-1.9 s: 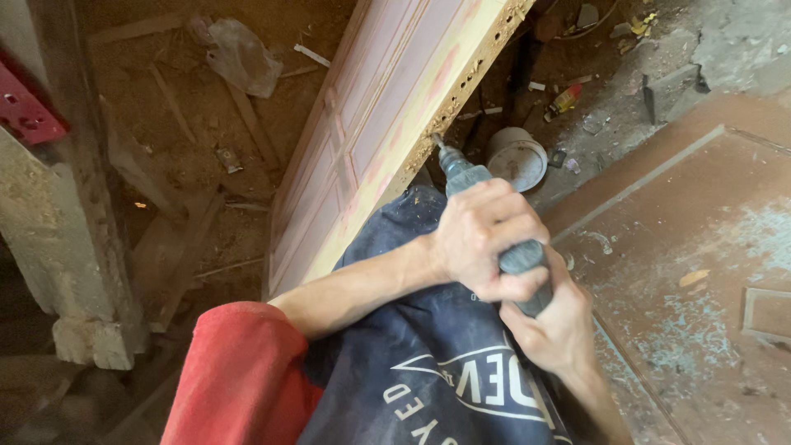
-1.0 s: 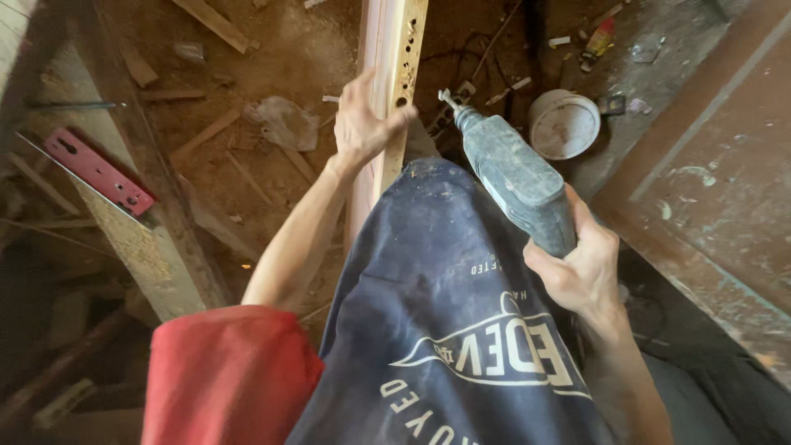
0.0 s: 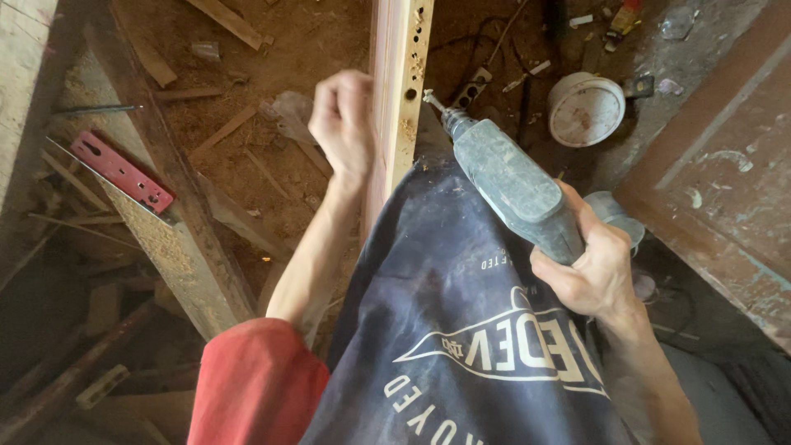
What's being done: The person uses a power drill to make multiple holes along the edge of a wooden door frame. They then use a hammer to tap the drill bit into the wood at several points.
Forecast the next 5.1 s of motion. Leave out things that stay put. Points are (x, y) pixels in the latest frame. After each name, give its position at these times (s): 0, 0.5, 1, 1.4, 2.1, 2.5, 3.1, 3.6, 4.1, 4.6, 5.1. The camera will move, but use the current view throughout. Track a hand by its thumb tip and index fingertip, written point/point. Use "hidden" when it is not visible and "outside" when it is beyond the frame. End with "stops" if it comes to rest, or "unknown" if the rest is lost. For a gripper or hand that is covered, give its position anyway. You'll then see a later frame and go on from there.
grey power drill: (514, 183) (462, 172) (452, 161) (447, 148) (437, 137) (435, 135) (429, 136) stops
left hand: (350, 77)/(363, 76) (516, 225)/(513, 160) (498, 194)/(489, 150) (484, 164)/(474, 138) (469, 158)/(467, 127) (464, 159)/(461, 126) (458, 159)/(458, 131) (452, 157)/(452, 132) (452, 156)/(447, 134) (456, 159)/(448, 133) (448, 156)/(443, 132)
right hand: (539, 249)/(555, 183) (497, 237)/(517, 169) (490, 226)/(509, 157) (476, 216)/(497, 145) (463, 211)/(484, 144) (462, 208)/(484, 137) (457, 213)/(476, 143) (454, 212)/(476, 149) (452, 216)/(475, 155) stops

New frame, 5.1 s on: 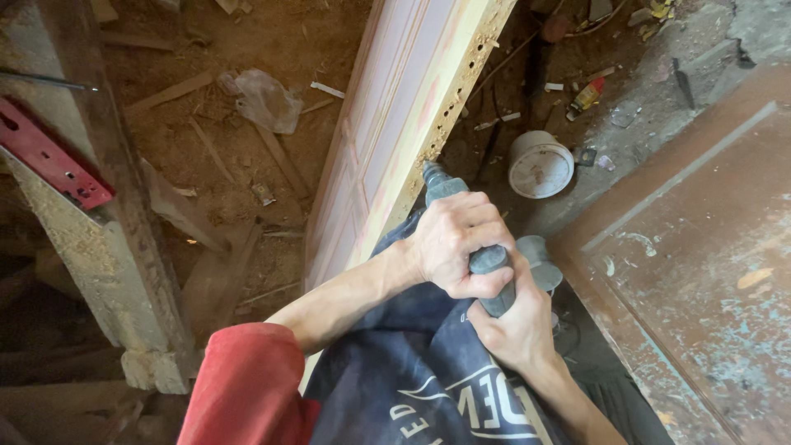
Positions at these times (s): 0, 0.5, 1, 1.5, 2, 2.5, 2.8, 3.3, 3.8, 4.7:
grey power drill: (470, 235) (541, 297) (568, 279) (563, 273) (555, 272) (517, 272) (497, 260) (487, 247) (479, 242) (476, 240)
left hand: (503, 272)/(502, 249) (537, 323)/(548, 284) (418, 113)/(392, 90) (419, 159)/(406, 137) (393, 145)/(395, 150) (535, 346)/(548, 287) (543, 333)/(552, 281) (534, 300)/(524, 268) (521, 292)/(513, 267) (513, 290)/(509, 264)
right hand: (477, 300)/(500, 250) (547, 364)/(584, 304) (562, 338)/(596, 293) (555, 330)/(594, 282) (550, 329)/(589, 279) (524, 329)/(556, 271) (512, 319)/(540, 263) (499, 306)/(524, 251) (491, 303)/(511, 257) (484, 304)/(501, 271)

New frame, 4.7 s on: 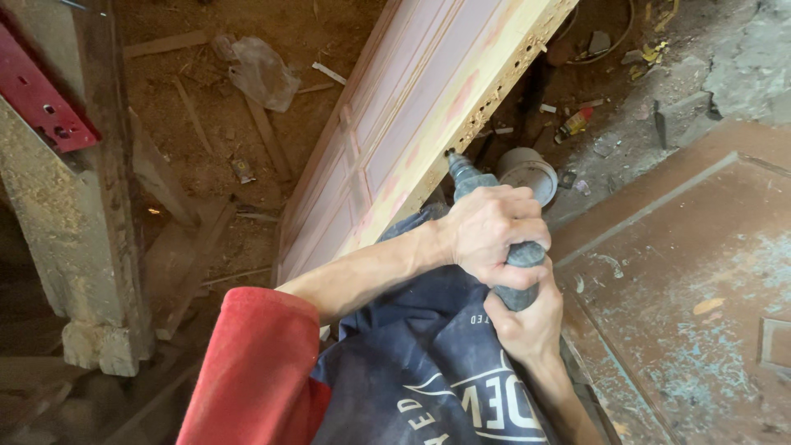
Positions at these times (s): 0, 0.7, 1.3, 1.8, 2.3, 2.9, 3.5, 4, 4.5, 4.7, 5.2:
grey power drill: (497, 225) (489, 228) (507, 243) (527, 265) (527, 260) (601, 260) (588, 263) (542, 255) (522, 239) (518, 228) (518, 225)
left hand: (536, 274)/(533, 247) (521, 271)/(521, 248) (552, 293)/(543, 268) (581, 326)/(574, 302) (576, 316)/(569, 291) (434, 14)/(396, 22) (418, 213)/(395, 160) (463, 203)/(435, 212) (532, 300)/(486, 283) (552, 299)/(510, 272) (573, 276)/(569, 245)
right hand: (492, 292)/(513, 261) (488, 290)/(516, 245) (506, 312)/(528, 276) (525, 336)/(552, 291) (524, 326)/(550, 284) (579, 315)/(623, 274) (578, 325)/(617, 278) (543, 317)/(584, 261) (523, 303)/(566, 242) (524, 301)/(567, 235) (533, 297)/(560, 230)

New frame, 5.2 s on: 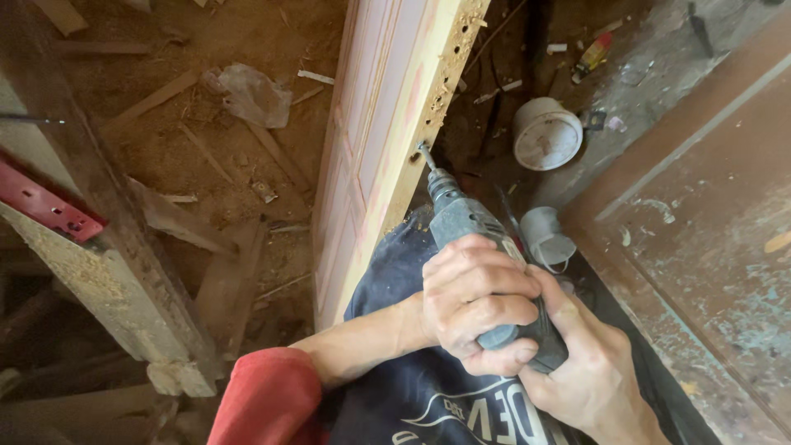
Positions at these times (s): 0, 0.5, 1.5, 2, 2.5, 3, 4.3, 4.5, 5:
grey power drill: (484, 272) (491, 265) (494, 263) (491, 264) (484, 264) (483, 261) (469, 264) (466, 261) (464, 257)
left hand: (539, 344)/(532, 307) (545, 326)/(540, 296) (553, 320)/(551, 292) (550, 320)/(544, 291) (536, 326)/(531, 296) (536, 323)/(533, 295) (514, 320)/(511, 292) (510, 318)/(505, 290) (508, 310)/(504, 281)
right hand: (519, 338)/(536, 268) (517, 338)/(543, 262) (523, 335)/(552, 259) (518, 333)/(548, 258) (515, 336)/(544, 260) (515, 332)/(539, 259) (499, 326)/(523, 254) (495, 322)/(514, 252) (492, 313)/(512, 244)

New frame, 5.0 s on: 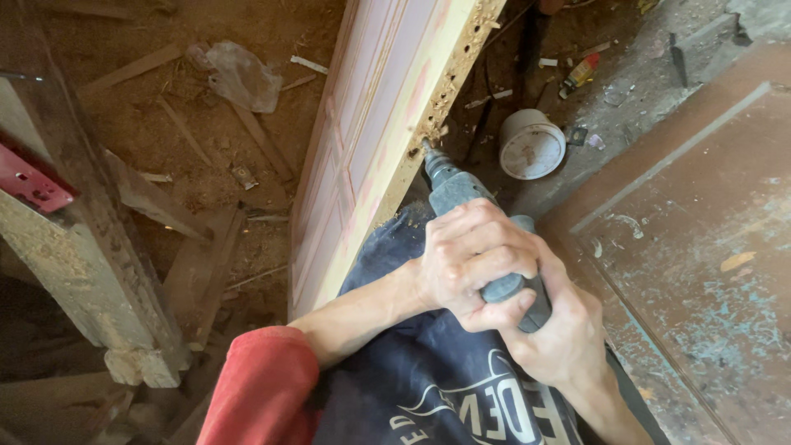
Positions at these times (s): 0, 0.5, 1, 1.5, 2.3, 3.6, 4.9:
grey power drill: (482, 241) (483, 238) (477, 240) (476, 234) (550, 259) (75, 89) (100, 102)
left hand: (530, 291)/(528, 264) (527, 289)/(526, 266) (521, 289)/(521, 267) (519, 285)/(523, 262) (425, 155)/(386, 118) (72, 151)/(9, 176) (79, 153)/(13, 173)
right hand: (502, 299)/(527, 231) (491, 301)/(521, 230) (490, 297)/(518, 234) (489, 296)/(516, 238) (547, 330)/(583, 281) (137, 111)/(125, 103) (157, 129)/(146, 115)

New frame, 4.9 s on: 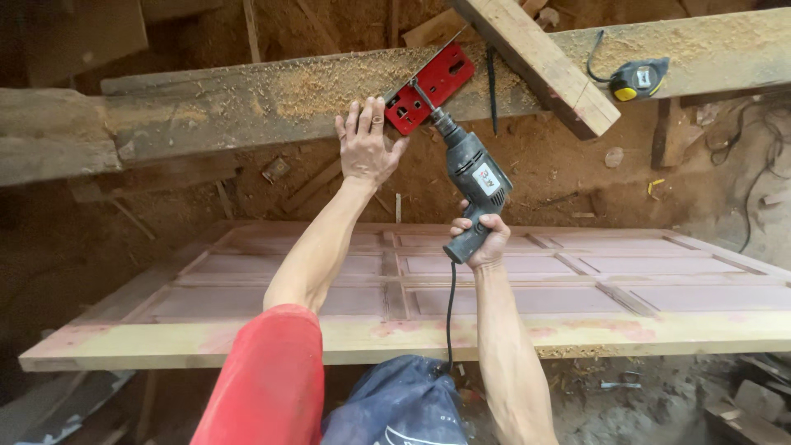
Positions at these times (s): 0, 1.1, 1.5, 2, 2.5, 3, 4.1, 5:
grey power drill: (476, 176) outside outside (630, 429) (638, 423) (628, 410) (624, 405) (624, 403)
left hand: (406, 141)/(379, 96) (584, 279)/(556, 275) (632, 389)/(632, 376) outside outside outside/(666, 435) outside/(669, 432) outside/(659, 430)
right hand: (484, 220)/(470, 199) outside outside outside outside outside/(628, 432) outside/(615, 428) outside/(623, 425)

